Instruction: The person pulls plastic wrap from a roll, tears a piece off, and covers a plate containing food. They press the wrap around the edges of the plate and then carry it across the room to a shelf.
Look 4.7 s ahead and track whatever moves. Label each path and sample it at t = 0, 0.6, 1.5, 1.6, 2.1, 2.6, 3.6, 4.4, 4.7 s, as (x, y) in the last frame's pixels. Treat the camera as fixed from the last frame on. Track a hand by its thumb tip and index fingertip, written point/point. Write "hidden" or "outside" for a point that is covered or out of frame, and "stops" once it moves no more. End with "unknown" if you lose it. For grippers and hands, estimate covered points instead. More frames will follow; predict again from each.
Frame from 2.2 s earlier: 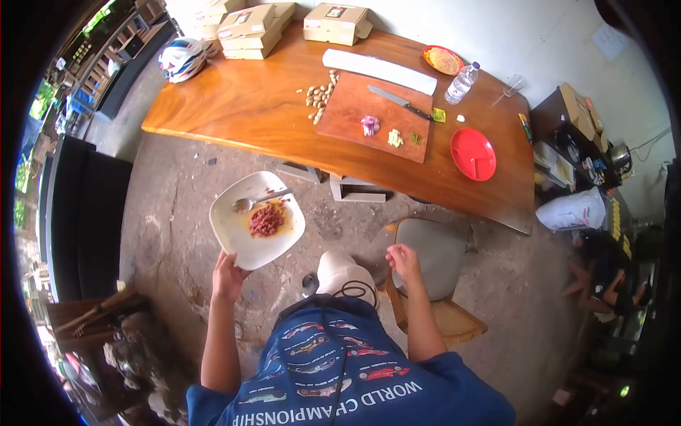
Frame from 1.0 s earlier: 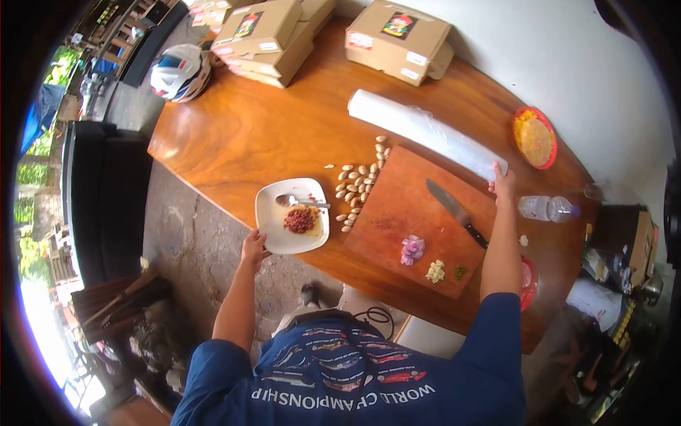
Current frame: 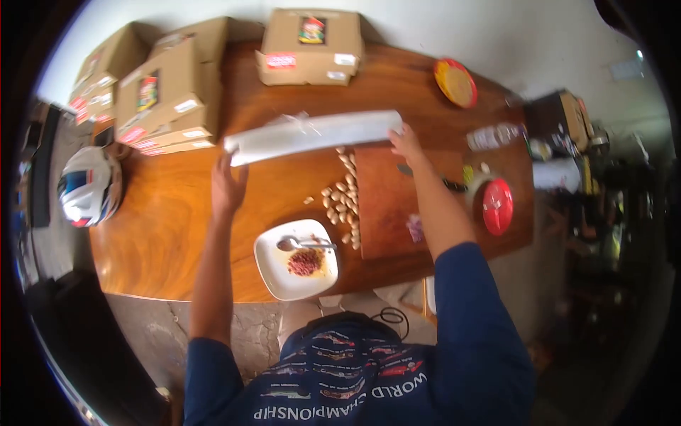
roll of plastic wrap: (314, 133) (354, 137) (357, 136) (353, 135) (349, 135) (344, 133) (336, 135) (350, 136) (356, 136)
left hand: (247, 167)/(238, 151) (299, 129)/(299, 123) (293, 125)/(292, 124) (291, 123)/(290, 122) (302, 148)/(300, 136) (314, 130)/(307, 116) (279, 109)/(278, 112) (302, 128)/(299, 121) (308, 133)/(308, 132)
right hand: (388, 130)/(395, 122) (412, 149)/(414, 136) (377, 142)/(381, 133) (378, 143)/(379, 139) (421, 183)/(418, 183) (359, 195)/(358, 193) (300, 133)/(309, 127) (330, 137)/(326, 134) (332, 137)/(332, 133)

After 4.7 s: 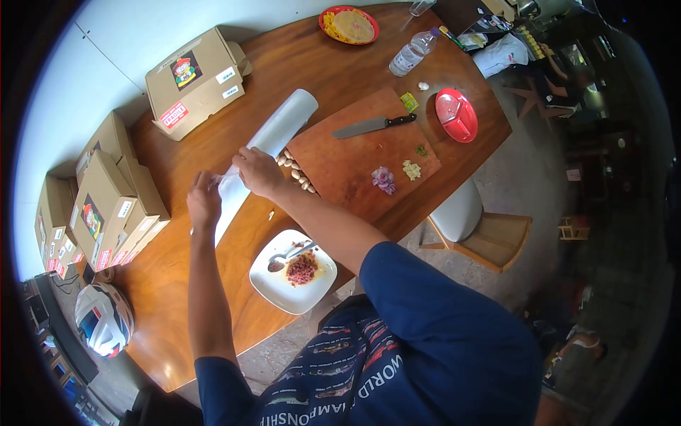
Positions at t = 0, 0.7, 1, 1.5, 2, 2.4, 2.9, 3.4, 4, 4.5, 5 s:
roll of plastic wrap: (252, 161) (261, 145) (254, 165) (250, 163) (239, 160) (241, 160) (237, 156) (235, 155) (239, 154) (246, 156) (249, 158)
left hand: (218, 182)/(217, 181) (221, 177)/(217, 175) (233, 168)/(231, 165) (218, 166)/(221, 161) (209, 156)/(207, 155) (212, 159)/(210, 157) (207, 154)/(204, 152) (232, 140)/(228, 137) (262, 123)/(262, 122) (266, 122)/(267, 123) (270, 115)/(269, 110)
right hand: (242, 169)/(240, 166) (256, 149)/(253, 146) (248, 164)/(246, 157) (265, 163)/(263, 153) (270, 150)/(271, 155) (271, 144)/(272, 148) (293, 125)/(295, 129) (274, 129)/(271, 127) (288, 124)/(293, 120) (282, 128)/(292, 122) (308, 104)/(306, 103)

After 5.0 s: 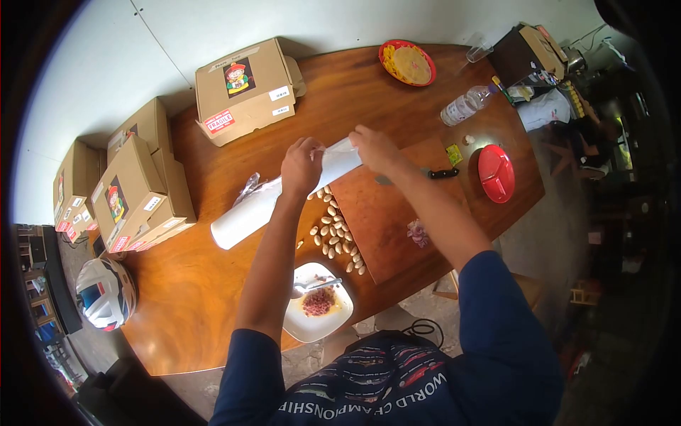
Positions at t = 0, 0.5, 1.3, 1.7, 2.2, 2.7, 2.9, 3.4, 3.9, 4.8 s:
roll of plastic wrap: (291, 189) (290, 184) (266, 179) (249, 207) (262, 229) (265, 239) (253, 237) (247, 240) (270, 225) (300, 215)
small scrap of plastic wrap: hidden hidden (159, 188) (116, 212) (123, 286) (160, 322) (205, 329) stops
left hand: (321, 150)/(320, 145) (272, 166)/(264, 156) (158, 190)/(160, 189) (122, 207)/(124, 206) (122, 288)/(123, 285) (168, 316)/(155, 307) (209, 270)/(184, 251) (176, 248)/(176, 243) (222, 286)/(216, 277) (291, 265)/(273, 258)
right hand: (359, 145)/(357, 143) (355, 129)/(353, 130) (349, 98)/(345, 97) (343, 95)/(341, 96) (383, 193)/(383, 193) (367, 177)/(364, 179) (367, 178)/(363, 179) (379, 184)/(379, 181) (405, 249)/(407, 247) (414, 273)/(416, 271)

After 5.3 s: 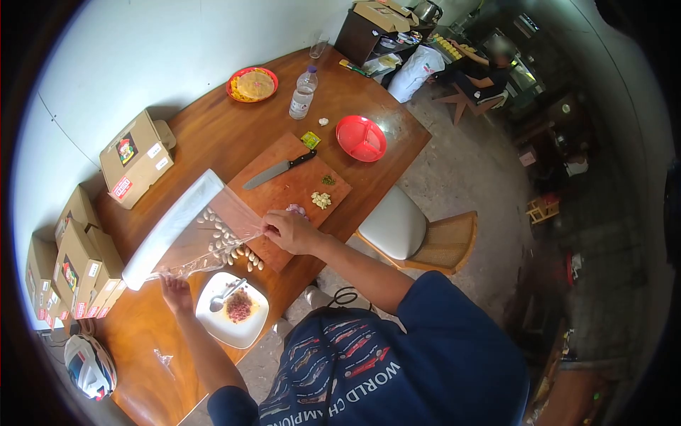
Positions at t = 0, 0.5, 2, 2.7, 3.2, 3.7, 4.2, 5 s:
roll of plastic wrap: (171, 227) (171, 227) (171, 227) (161, 261) (160, 284) (166, 290) (177, 297) (182, 295)
left hand: (160, 280)/(166, 272) (155, 298)/(156, 294) (133, 282)/(134, 283) (134, 322)/(135, 321) (149, 361)/(150, 357) (144, 370)/(145, 365) (184, 385)/(183, 379) (215, 381)/(217, 382)
right hand: (267, 233)/(269, 230) (263, 236)/(265, 234) (246, 233)/(249, 231) (223, 255)/(225, 252) (227, 253)/(228, 251) (223, 233)/(224, 230) (287, 286)/(286, 284) (313, 306)/(312, 305)

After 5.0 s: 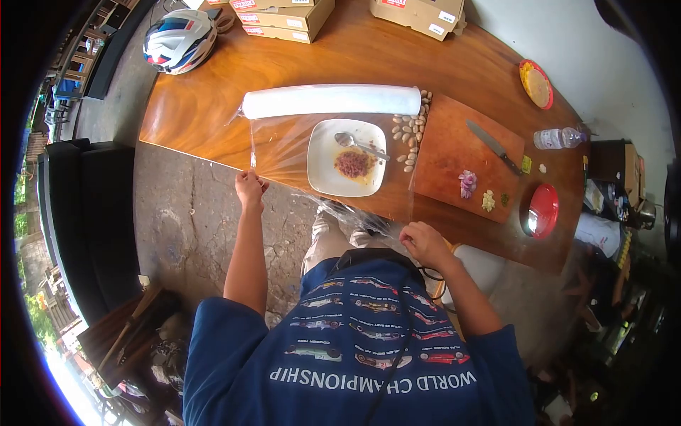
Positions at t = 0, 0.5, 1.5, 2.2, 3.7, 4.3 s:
kitchen knife with black handle: (496, 147) (496, 147) (496, 146) (400, 122) (279, 119) (282, 114)
left hand: (252, 169)/(252, 171) (261, 176)/(258, 177) (300, 181)/(299, 168) (253, 127)/(248, 131) (248, 132)/(252, 134) (246, 138)/(249, 142)
right hand: (406, 241)/(406, 239) (396, 236)/(395, 234) (511, 168)/(510, 161) (432, 144)/(427, 131) (296, 121)/(285, 112) (287, 112)/(278, 107)

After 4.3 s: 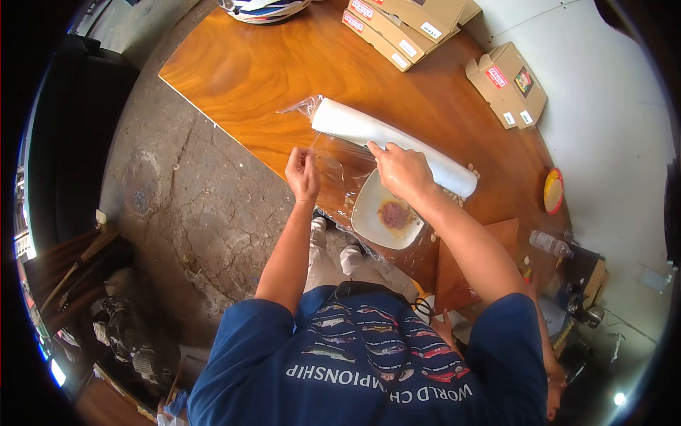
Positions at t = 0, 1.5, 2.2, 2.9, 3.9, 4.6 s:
roll of plastic wrap: (396, 144) (396, 144) (394, 147) (382, 140) stops
kitchen knife with black handle: (368, 150) (427, 117) (424, 106) stops
left hand: (310, 150)/(311, 156) (331, 139)/(333, 145) (320, 137)/(323, 148) (315, 138)/(315, 149) (327, 131)/(330, 135) (337, 133)/(335, 139)
right hand: (386, 162)/(374, 145) (445, 143)/(447, 125) (341, 137)/(352, 101) (348, 128)/(358, 91) (356, 130)/(362, 92) (338, 117)/(337, 113)

